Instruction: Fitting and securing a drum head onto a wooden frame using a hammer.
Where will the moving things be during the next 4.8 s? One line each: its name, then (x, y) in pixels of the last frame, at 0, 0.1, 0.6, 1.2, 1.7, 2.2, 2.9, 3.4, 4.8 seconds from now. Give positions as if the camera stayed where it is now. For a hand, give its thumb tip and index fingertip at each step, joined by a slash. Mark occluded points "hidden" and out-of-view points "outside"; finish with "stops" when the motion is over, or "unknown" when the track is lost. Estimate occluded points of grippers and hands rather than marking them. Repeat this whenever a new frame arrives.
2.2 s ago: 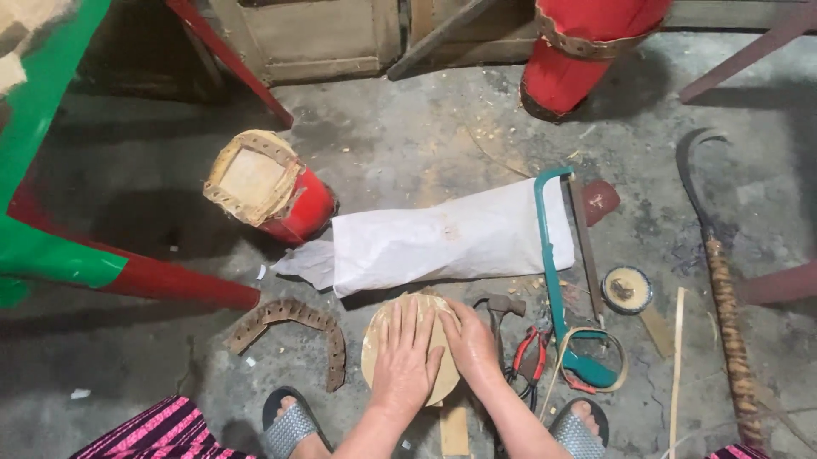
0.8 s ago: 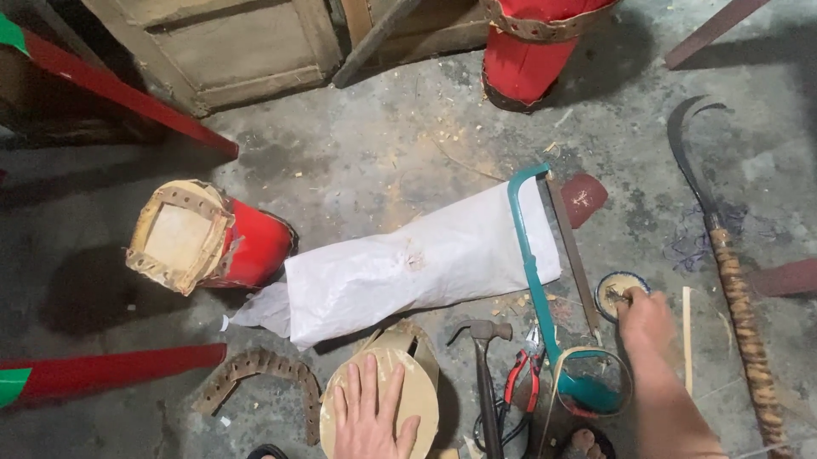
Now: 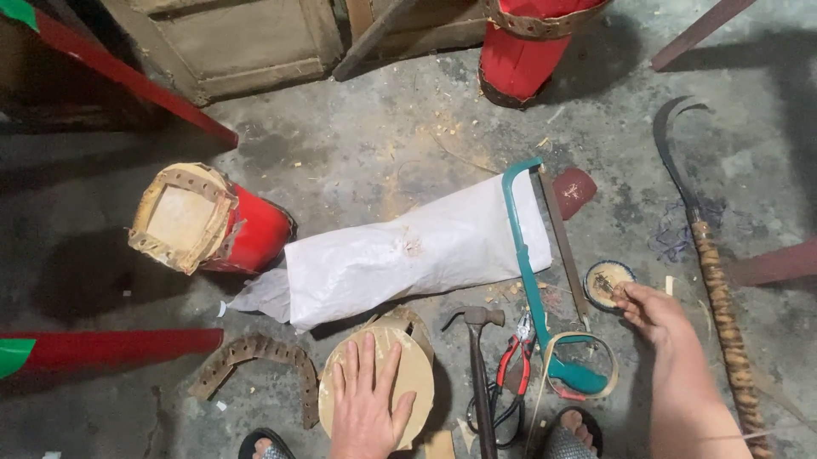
round tan drum head: (377, 386) (377, 388) (379, 396) (384, 381) (366, 373) (364, 371) (359, 384) (365, 382) (368, 383)
small nail: (613, 297) (610, 296) hidden hidden hidden hidden hidden hidden (400, 336)
left hand: (413, 394)/(394, 345) (413, 395)/(395, 347) (412, 404)/(399, 353) (365, 390)/(316, 361) (326, 388)/(329, 372) (319, 383)/(318, 360) (317, 393)/(316, 361) (362, 385)/(351, 335) (400, 348)/(393, 343)
right hand: (629, 285)/(622, 284) (626, 279)/(619, 279) (437, 317)/(431, 304) (439, 337)/(433, 331) (420, 366)/(412, 356) (433, 365)/(424, 356) (394, 426)/(398, 414) (403, 410)/(408, 402) (402, 340)/(408, 338)

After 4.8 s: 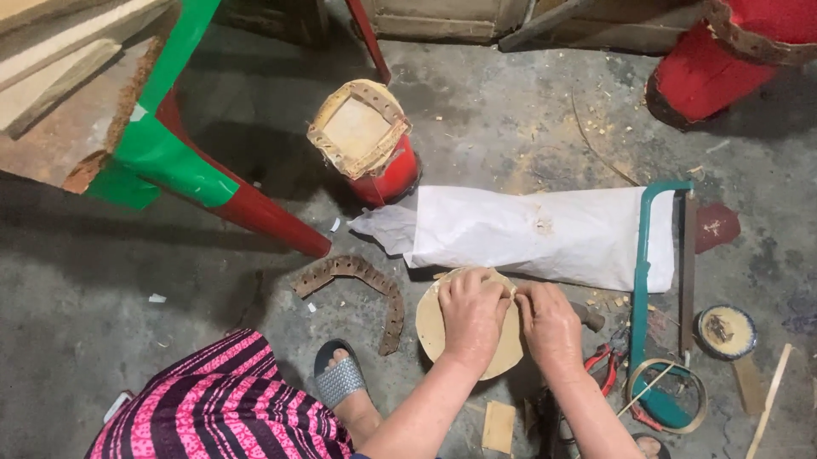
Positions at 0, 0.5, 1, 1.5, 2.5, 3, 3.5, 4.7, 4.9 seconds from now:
claw hammer: (572, 351) (572, 351) (572, 351) (559, 363) (572, 335) (552, 338) (551, 338) (564, 341) (555, 343)
right hand: (516, 296)/(520, 296) (511, 295)/(515, 295) (556, 332)/(567, 323) (545, 364)/(569, 333) (554, 358)/(580, 335) (540, 369)/(570, 334) (540, 369)/(565, 329) (547, 373)/(576, 335) (542, 374)/(571, 336)

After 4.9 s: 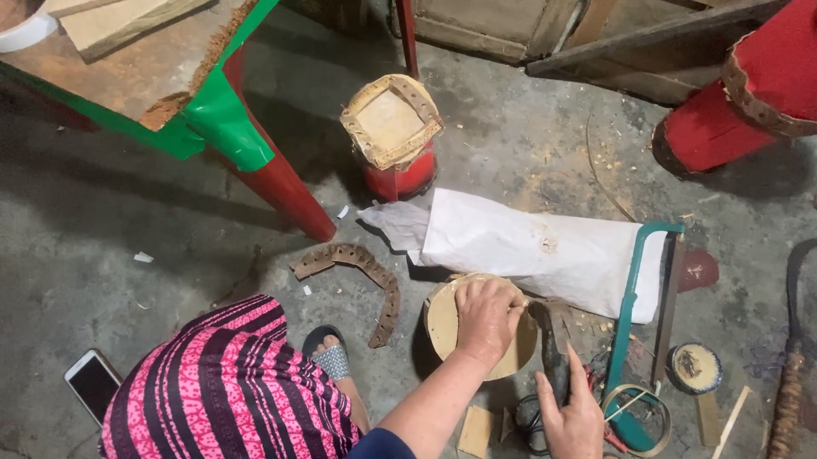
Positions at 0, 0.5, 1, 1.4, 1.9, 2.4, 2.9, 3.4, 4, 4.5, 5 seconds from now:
claw hammer: (555, 356) (555, 353) (558, 344) (575, 339) (578, 344) (575, 349) (562, 354) (558, 355) (562, 349) (565, 353) (568, 351)
right hand: (539, 383)/(570, 351) (541, 381)/(570, 347) (547, 373)/(574, 342) (557, 369)/(585, 340) (558, 373)/(587, 347) (557, 380)/(585, 353) (547, 382)/(575, 356) (543, 381)/(574, 355) (545, 380)/(577, 351) stops

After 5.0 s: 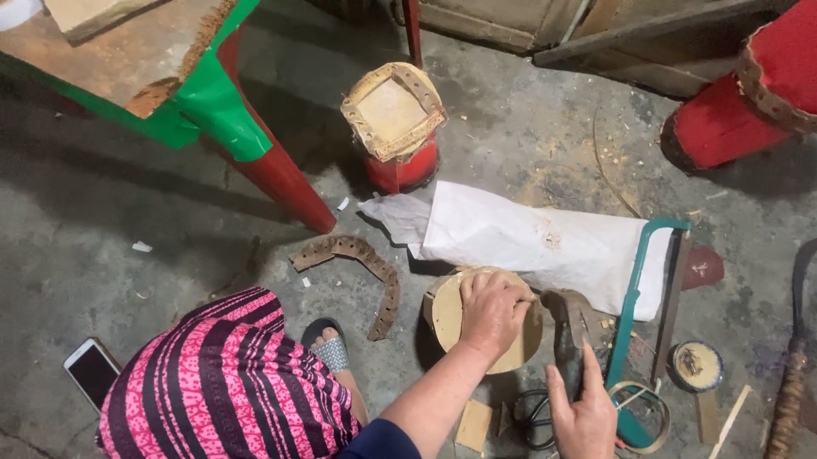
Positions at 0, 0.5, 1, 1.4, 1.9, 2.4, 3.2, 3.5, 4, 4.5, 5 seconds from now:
right hand: (548, 375)/(581, 345) (549, 375)/(581, 344) (558, 371)/(587, 345) (554, 374)/(583, 348) (558, 379)/(589, 355) (548, 383)/(576, 355) (547, 381)/(580, 348) (554, 380)/(591, 353) (552, 379)/(584, 347) (559, 380)/(595, 357) (559, 372)/(582, 354)

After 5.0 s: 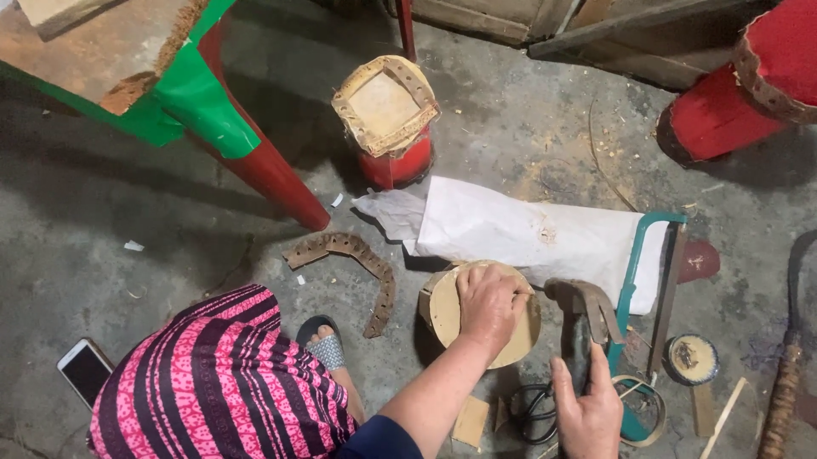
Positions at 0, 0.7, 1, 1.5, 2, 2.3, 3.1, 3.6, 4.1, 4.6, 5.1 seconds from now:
claw hammer: (578, 339) (571, 339) (557, 336) (591, 342) (581, 343) (578, 343) (559, 333) stops
right hand: (556, 368)/(579, 349) (552, 366)/(581, 339) (548, 361)/(578, 335) (570, 369)/(599, 348) (560, 368)/(586, 351) (558, 367)/(585, 349) (544, 358)/(573, 332) stops

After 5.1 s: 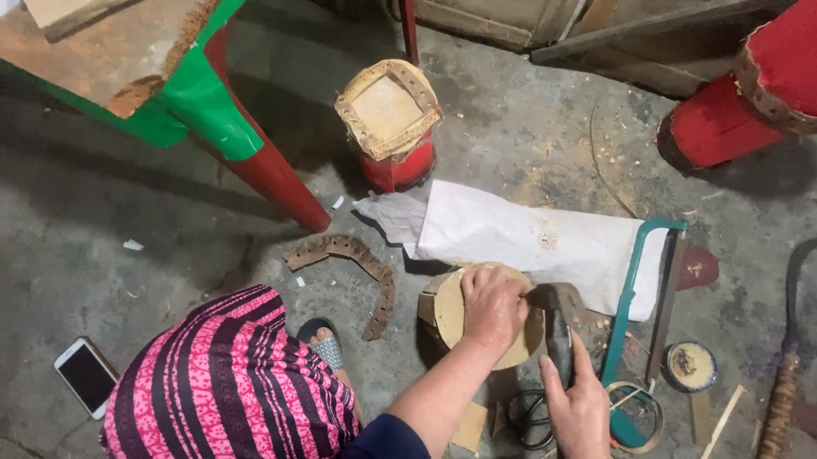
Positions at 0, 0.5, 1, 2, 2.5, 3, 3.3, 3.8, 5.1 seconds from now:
round tan drum head: (489, 316) (485, 318) (483, 316) (479, 317) (486, 325) (616, 415) outside (699, 378) (690, 323)
wooden slat drum frame: (472, 315) (472, 315) (472, 315) (471, 321) (477, 330) (562, 311) (750, 259) (660, 251) (641, 212)
claw hammer: (559, 339) (579, 338) (570, 338) (523, 374) (540, 361) hidden hidden hidden hidden
left hand: (524, 300)/(524, 298) (521, 304)/(521, 301) (519, 303)/(522, 299) (418, 273)/(431, 278) (431, 295)/(448, 310) (495, 330)/(492, 288) (621, 316)/(554, 213) (608, 253)/(572, 213) (577, 225)/(576, 205)
right hand: (544, 365)/(574, 339) (563, 363)/(583, 345) (555, 362)/(580, 347) (521, 368)/(536, 354) (510, 363)/(499, 354) unknown

